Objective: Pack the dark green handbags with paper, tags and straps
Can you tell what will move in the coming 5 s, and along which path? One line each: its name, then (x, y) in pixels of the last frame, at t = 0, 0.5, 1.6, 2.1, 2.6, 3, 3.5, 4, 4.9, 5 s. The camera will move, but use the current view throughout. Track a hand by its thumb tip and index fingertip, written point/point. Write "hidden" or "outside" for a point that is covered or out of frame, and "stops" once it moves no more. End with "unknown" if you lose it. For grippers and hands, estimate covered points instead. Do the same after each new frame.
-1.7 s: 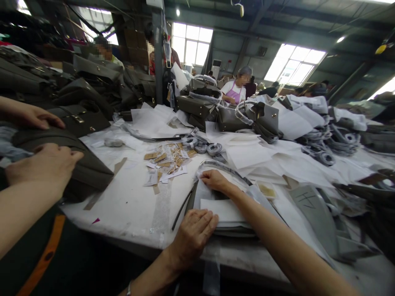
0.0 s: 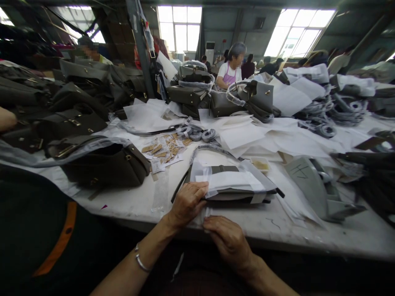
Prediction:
dark green handbag wrapped in white paper: (230, 182) (227, 181) (225, 183) (226, 184) (226, 182) (224, 183) (226, 181) (229, 181) (221, 182) (225, 181)
strip of clear tape: (204, 219) (204, 219) (204, 219) (204, 219) (202, 224) (199, 203) (200, 180) stops
left hand: (205, 198)/(210, 190) (206, 201)/(206, 194) (203, 201)/(210, 196) (201, 201)/(208, 200) (202, 200)/(209, 200) (202, 209)/(209, 196) (203, 190)/(202, 198) (206, 194)/(210, 192) (209, 201)/(213, 191) (210, 201)/(213, 191)
right hand: (210, 229)/(204, 229) (213, 206)/(208, 199) (209, 201)/(203, 204) (205, 239)/(196, 230) (214, 237)/(203, 240) (208, 203)/(201, 205) (205, 185)/(207, 189) (206, 185)/(209, 188) (334, 171)/(331, 172) (381, 183)/(378, 184)

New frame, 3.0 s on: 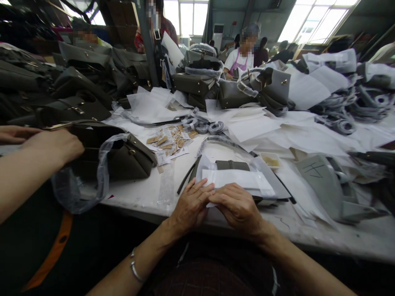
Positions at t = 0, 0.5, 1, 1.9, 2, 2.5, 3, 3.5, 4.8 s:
strip of clear tape: (210, 201) (210, 174) (211, 171) (206, 203) stops
left hand: (209, 204)/(217, 192) (210, 185)/(210, 193) (214, 190)/(219, 187) (217, 197)/(221, 186) (218, 197)/(221, 186) (219, 198)/(221, 186) (216, 195)/(222, 187) (216, 198)/(221, 187) (224, 199)/(218, 188)
right hand: (218, 199)/(210, 201) (212, 180)/(215, 183) (214, 179)/(217, 183) (363, 173)/(358, 174) outside (369, 190)/(374, 198) (377, 228)/(384, 243) (244, 188)/(251, 193) (227, 165)/(227, 165)

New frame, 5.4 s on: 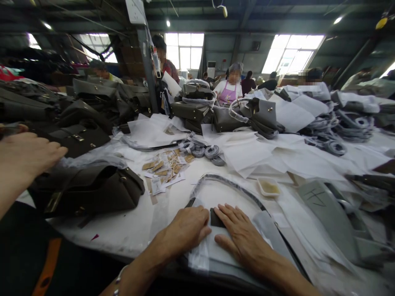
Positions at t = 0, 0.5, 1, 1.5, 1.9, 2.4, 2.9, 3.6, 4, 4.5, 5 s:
dark green handbag wrapped in white paper: (231, 247) (224, 236) (224, 235) (224, 234) (230, 249) (230, 249) (230, 249) (230, 249) (230, 249) (230, 249) (223, 243)
brown and white hang tag with string: hidden hidden (178, 154) (184, 148) (206, 166) (193, 167) (215, 247) (232, 228) (229, 186) (211, 200) (212, 206)
left hand: (209, 230)/(208, 228) (183, 168)/(183, 168) (181, 158)/(182, 159) (178, 146)/(177, 151) (206, 167)/(202, 171) (196, 179)/(195, 177) (181, 194)/(178, 184) (206, 200)/(210, 207) (212, 200)/(219, 201) (194, 193)/(198, 196) (193, 192)/(197, 192)
right hand: (217, 239)/(215, 212) (223, 242)/(218, 214) (222, 241)/(217, 214) (224, 228)/(220, 207) (207, 199)/(203, 180) (196, 225)/(207, 204) (214, 217)/(216, 219) (221, 232)/(225, 225) (230, 172)/(229, 181) (208, 198)/(208, 200) (196, 193)/(199, 198)

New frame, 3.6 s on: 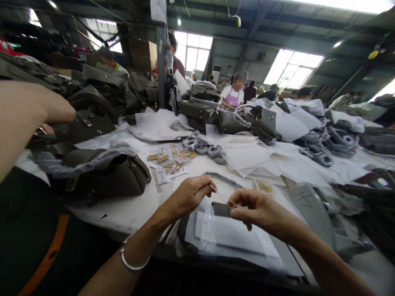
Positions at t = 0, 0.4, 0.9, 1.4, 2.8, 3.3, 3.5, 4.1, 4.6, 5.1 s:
dark green handbag wrapped in white paper: (233, 237) (233, 237) (233, 237) (224, 230) stops
brown and white hang tag with string: (238, 210) (236, 175) (212, 193) (213, 198) (193, 184) (193, 182) (194, 183) (192, 184) (186, 185) (191, 187)
left hand: (215, 188)/(218, 194) (221, 187)/(225, 191) (197, 186)/(200, 188) (196, 185)/(199, 185) (194, 170)/(194, 176) (192, 169)/(194, 175) (195, 174)/(197, 178) (191, 177)/(190, 180) (181, 176)/(176, 180) (195, 178)/(192, 184)
right hand: (230, 211)/(231, 209) (241, 164)/(238, 172) (210, 191)/(210, 193) (200, 185)/(202, 190) (195, 185)/(201, 187) (196, 186)/(198, 189) (195, 184)/(195, 189) (192, 177)/(191, 177) (195, 186)/(194, 187) (200, 182)/(197, 184)

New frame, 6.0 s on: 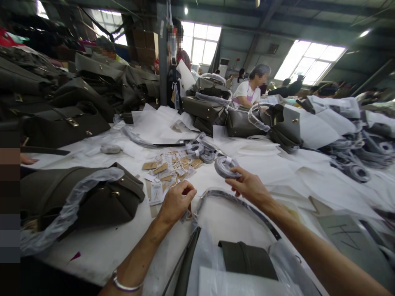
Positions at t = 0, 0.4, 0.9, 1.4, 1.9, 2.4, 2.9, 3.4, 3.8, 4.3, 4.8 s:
dark green handbag wrapped in white paper: (244, 275) (244, 275) (243, 281) (242, 282) (241, 275) (241, 276) (245, 289) (246, 290) (241, 288) stops
brown and white hang tag with string: (188, 213) (188, 215) (184, 214) (180, 214) (180, 214) (180, 214) hidden hidden hidden hidden hidden
coiled strap in plastic wrap: (226, 168) (231, 218) (224, 213) (229, 220) (228, 233) (217, 211) (213, 210) (214, 208) (213, 209) (214, 214) (211, 211)
short gray-brown strip: hidden hidden hidden hidden (199, 190) (203, 170) (213, 206) (215, 206) hidden hidden hidden
left hand: (195, 190)/(194, 194) (195, 193)/(195, 195) (209, 194)/(216, 190) (225, 214)/(220, 205) (224, 214)/(224, 211) (211, 202)/(214, 197) (208, 198)/(212, 194) (210, 197)/(214, 192) (212, 194)/(212, 184) (218, 192)/(214, 197) (219, 197)/(217, 198)
right hand: (226, 181)/(226, 174) (230, 211)/(229, 204) (224, 204)/(223, 200) (224, 191)/(221, 193) (205, 193)/(207, 190) (204, 167)/(209, 168) (219, 199)/(219, 199) (220, 203)/(218, 209) (218, 199)/(215, 202) (222, 209)/(211, 204) (219, 205)/(212, 203)

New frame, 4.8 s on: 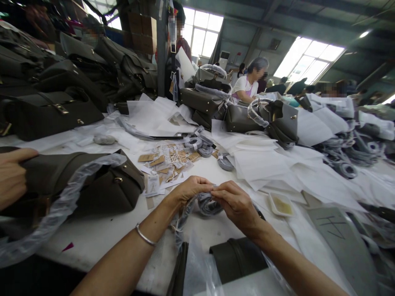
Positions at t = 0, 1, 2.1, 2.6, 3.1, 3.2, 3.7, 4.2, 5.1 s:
dark green handbag wrapped in white paper: (236, 275) (235, 277) (212, 251) (214, 255) (216, 260) (216, 261) (225, 257) (225, 257) (238, 277)
long gray-brown strip: hidden hidden (175, 183) (167, 186) (164, 183) (168, 172) (205, 171) (212, 188) (216, 211)
left hand: (217, 189)/(214, 190) (219, 198)/(214, 191) (217, 196)/(218, 179) unknown
right hand: (217, 197)/(210, 195) (216, 197)/(215, 190) (184, 173)/(181, 174) (177, 186)/(175, 185) (182, 178)/(179, 179) (188, 171)/(185, 172) (211, 182)/(213, 181) (226, 191)/(217, 186) (231, 218)/(228, 219)

